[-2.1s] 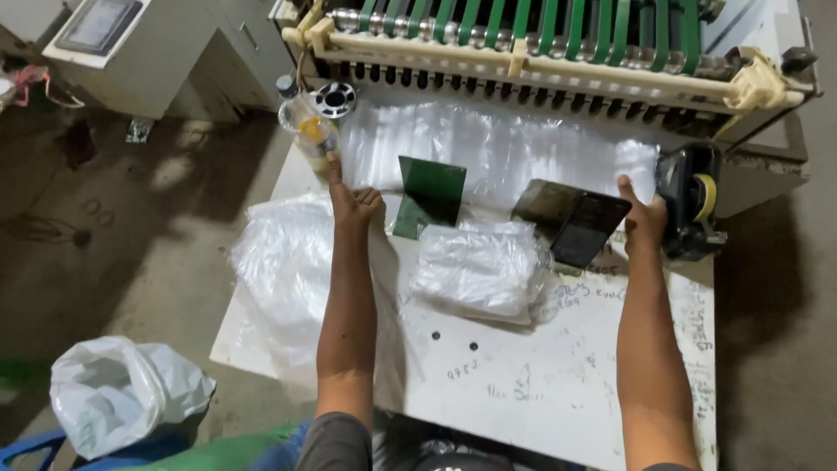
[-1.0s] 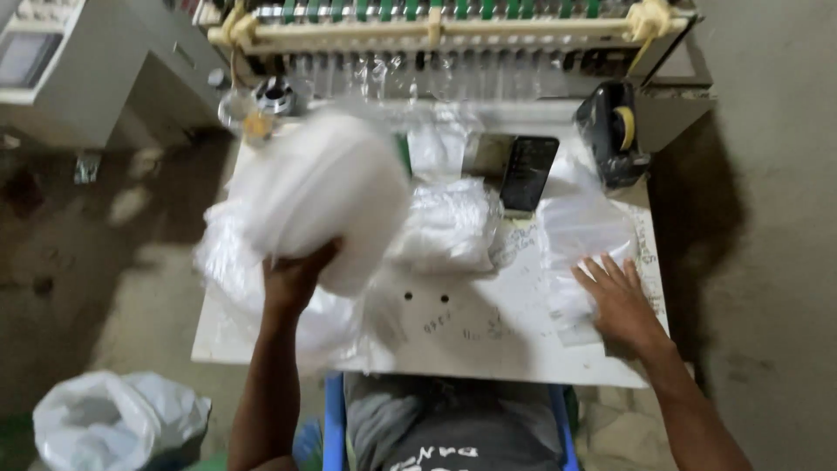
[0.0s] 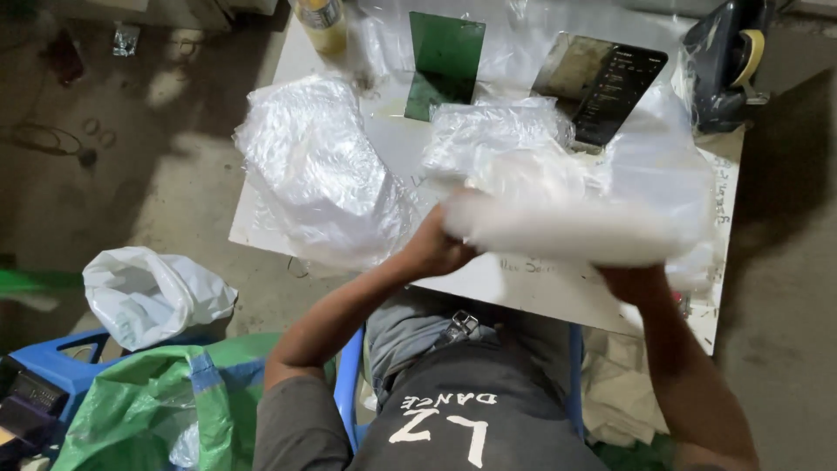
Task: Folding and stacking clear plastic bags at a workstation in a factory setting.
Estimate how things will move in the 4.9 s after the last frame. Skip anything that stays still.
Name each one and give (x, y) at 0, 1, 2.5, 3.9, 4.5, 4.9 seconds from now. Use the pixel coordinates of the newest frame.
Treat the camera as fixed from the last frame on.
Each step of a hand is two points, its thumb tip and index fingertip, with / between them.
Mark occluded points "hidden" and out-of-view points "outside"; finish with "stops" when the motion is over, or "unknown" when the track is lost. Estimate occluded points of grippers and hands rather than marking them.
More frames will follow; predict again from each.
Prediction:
stack of clear plastic bags: (562, 225) (518, 239) (646, 288) (573, 243) (506, 254) (506, 249)
clear plastic wrapper bag: hidden (421, 239) (529, 249) (568, 247) (510, 259) (516, 250)
left hand: (499, 239)/(500, 224) (470, 228)/(454, 217) (475, 234)/(504, 241) (534, 272)/(540, 268) (521, 297)/(531, 271) (479, 244)/(485, 216)
right hand: (587, 253)/(608, 225) (531, 274)/(536, 243) (650, 314)/(666, 298) (567, 266)/(576, 261) (519, 281)/(518, 242) (610, 238)/(626, 215)

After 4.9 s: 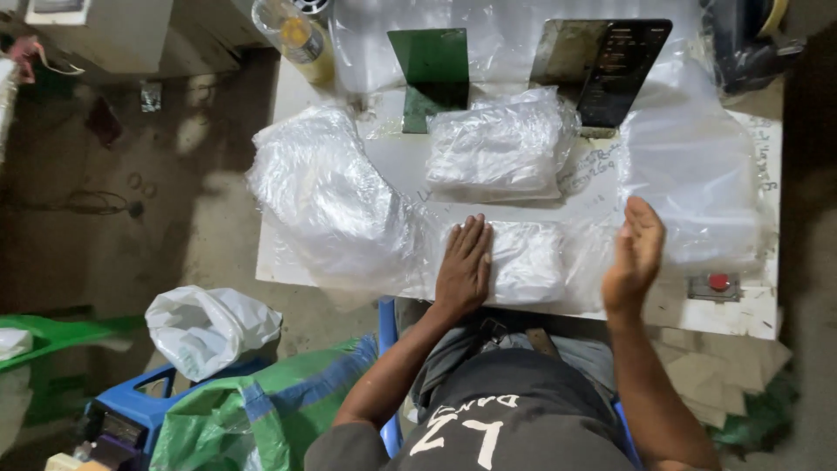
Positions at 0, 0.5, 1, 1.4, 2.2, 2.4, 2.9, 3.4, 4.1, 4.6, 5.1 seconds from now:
stack of clear plastic bags: (513, 262) (524, 249) (509, 260) (509, 260) (509, 260) (509, 260) (509, 260) (509, 260) hidden hidden hidden
stack of clear plastic bags: (691, 177) (691, 177) (691, 177) (710, 193) (563, 374) (567, 399) (530, 381) (519, 299) (516, 260) (519, 272) (523, 276)
left hand: (490, 254)/(492, 224) (493, 250)/(484, 218) (624, 198)/(584, 169) (691, 164)/(655, 166) (530, 362)/(531, 373) (524, 379)/(544, 390) (520, 341)/(543, 353) (486, 297)/(486, 278) (495, 265)/(488, 233) (487, 265)/(455, 230) (496, 288)/(445, 244)
right hand: (627, 230)/(642, 201) (486, 269)/(507, 217) (766, 135)/(787, 118) (728, 157)/(716, 161) (643, 388)/(621, 309) (570, 399)/(513, 362) (573, 406)/(539, 345) (545, 300)/(533, 273) (464, 278)/(467, 230) (562, 248)/(554, 237) (569, 278)/(540, 273)

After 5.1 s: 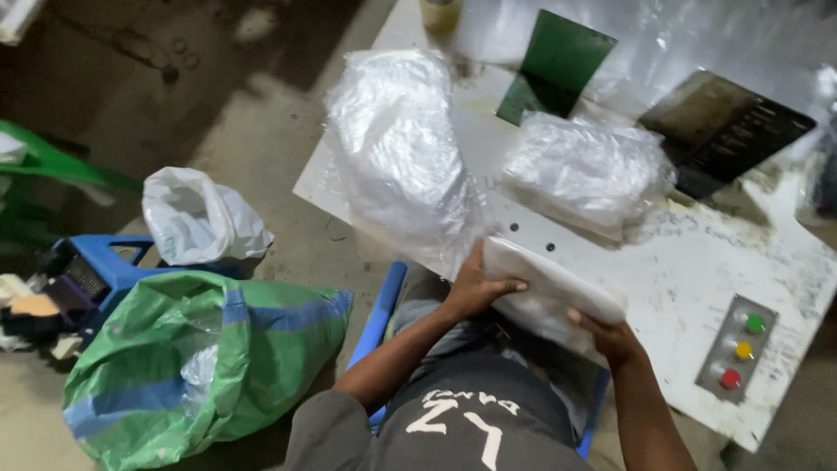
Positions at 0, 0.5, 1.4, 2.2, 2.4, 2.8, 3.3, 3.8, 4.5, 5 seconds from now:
stack of clear plastic bags: (552, 294) (558, 307) (580, 335) (630, 347) (676, 355) (625, 321) (621, 312) (598, 279) (572, 295) (592, 286)
clear plastic wrapper bag: hidden (401, 185) (474, 212) (587, 280) (582, 284) (586, 277) (622, 285) (595, 270) (583, 299) (602, 290)
left hand: (527, 294)/(495, 233) (418, 199)/(410, 203) (510, 254)/(510, 262) (571, 266)/(557, 266) (560, 250)/(558, 253) (553, 288)/(553, 280) (578, 315)/(590, 313) (626, 361)/(623, 356) (584, 363)/(598, 331) (557, 285)/(577, 255)
right hand: (581, 315)/(558, 299) (564, 324)/(568, 301) (587, 330)/(608, 327) (631, 378)/(651, 343) (682, 385)/(697, 351) (611, 375)/(621, 310) (622, 330)/(629, 320) (610, 328)/(614, 336) (655, 311)/(641, 287) (517, 273)/(557, 233)

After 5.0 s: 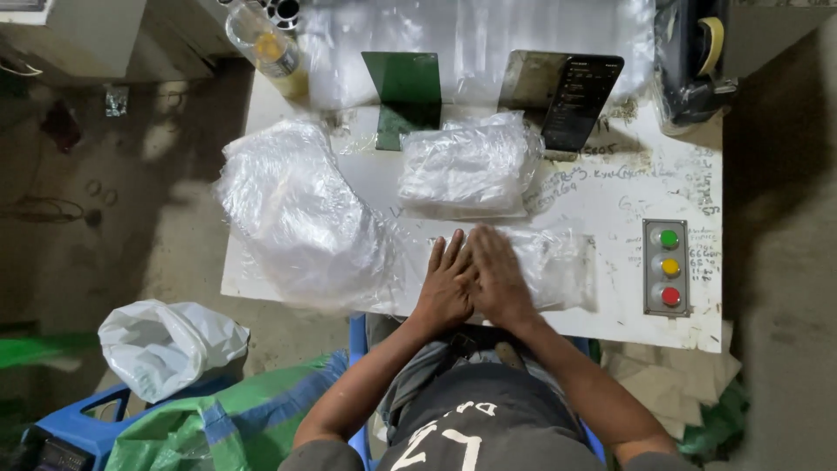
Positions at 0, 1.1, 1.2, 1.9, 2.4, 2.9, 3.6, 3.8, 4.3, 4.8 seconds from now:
stack of clear plastic bags: (517, 268) (512, 336) (509, 327) (503, 329) (473, 261) (490, 257) (571, 272) (592, 252) (585, 253) (585, 253)
clear plastic wrapper bag: (526, 268) (512, 336) (509, 327) (503, 329) (473, 261) (490, 257) (571, 272) (592, 252) (585, 253) (585, 253)
left hand: (487, 280)/(492, 246) (515, 297)/(503, 276) (509, 293)/(497, 284) (504, 290)/(496, 276) (468, 281)/(464, 268) (506, 281)/(504, 270) (519, 225)/(513, 205) (494, 203)/(483, 175) (314, 102)/(332, 105) (332, 35)/(344, 77)
right hand: (448, 285)/(468, 234) (523, 290)/(536, 280) (518, 295)/(533, 281) (515, 300)/(527, 303) (757, 64)/(732, 82) (689, 147)/(690, 150) (575, 260)/(594, 246) (623, 242)/(646, 225) (659, 103)/(656, 109) (577, 36)/(620, 33)

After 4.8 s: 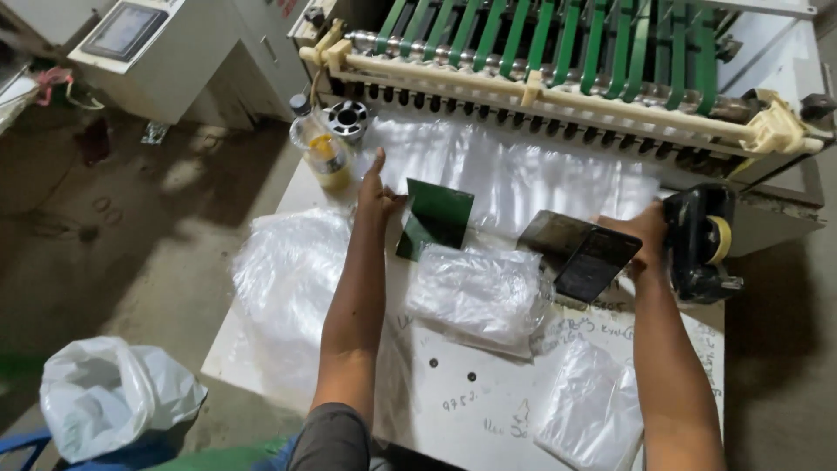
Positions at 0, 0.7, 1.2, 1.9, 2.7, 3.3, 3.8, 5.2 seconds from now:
stack of clear plastic bags: (425, 157) (330, 146) (492, 423) (546, 352) (471, 422) (461, 428) (482, 434) (480, 432)
stack of clear plastic bags: (595, 194) (657, 307) (647, 406) stops
clear plastic wrapper bag: hidden hidden hidden hidden hidden hidden (334, 359) (441, 402)
left hand: (379, 148)/(378, 177) (375, 184)/(347, 184) (465, 365)/(468, 344) (465, 404)/(467, 389) (450, 383)/(443, 354) (438, 414)/(435, 395) (347, 374)/(346, 373) (459, 411)/(452, 405)
right hand: (596, 201)/(632, 204) (676, 346)/(672, 327) (547, 412)/(531, 367) (533, 405)/(561, 376) (477, 454)/(478, 408) (482, 449)/(479, 430) (497, 449)/(508, 431) (483, 435)/(496, 422)

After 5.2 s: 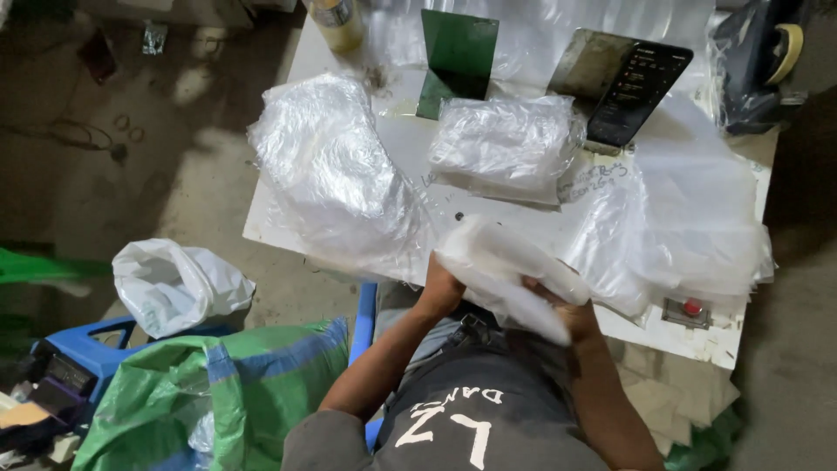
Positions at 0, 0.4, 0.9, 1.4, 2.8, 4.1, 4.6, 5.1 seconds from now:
stack of clear plastic bags: (510, 275) (612, 268) (553, 273) (536, 279) (528, 246) (498, 243) stops
stack of clear plastic bags: (700, 209) (700, 209) (700, 209) (700, 209) (700, 209) (686, 211) (568, 351) (522, 378)
clear plastic wrapper bag: (471, 249) (500, 254) (501, 262) (501, 251) (528, 246) (498, 243) stops
left hand: (489, 256)/(482, 250) (467, 237)/(465, 229) (466, 244)/(467, 235) (474, 248)/(475, 240) (558, 344)/(564, 333) (519, 255)/(505, 224) (546, 353)/(547, 338) (484, 348)/(458, 350)
right hand: (513, 279)/(526, 268) (569, 280)/(575, 274) (562, 284)/(563, 267) (543, 273)/(550, 262) (537, 262)/(513, 308) (693, 189)/(722, 177) (579, 372)/(569, 363) (520, 384)/(480, 356)

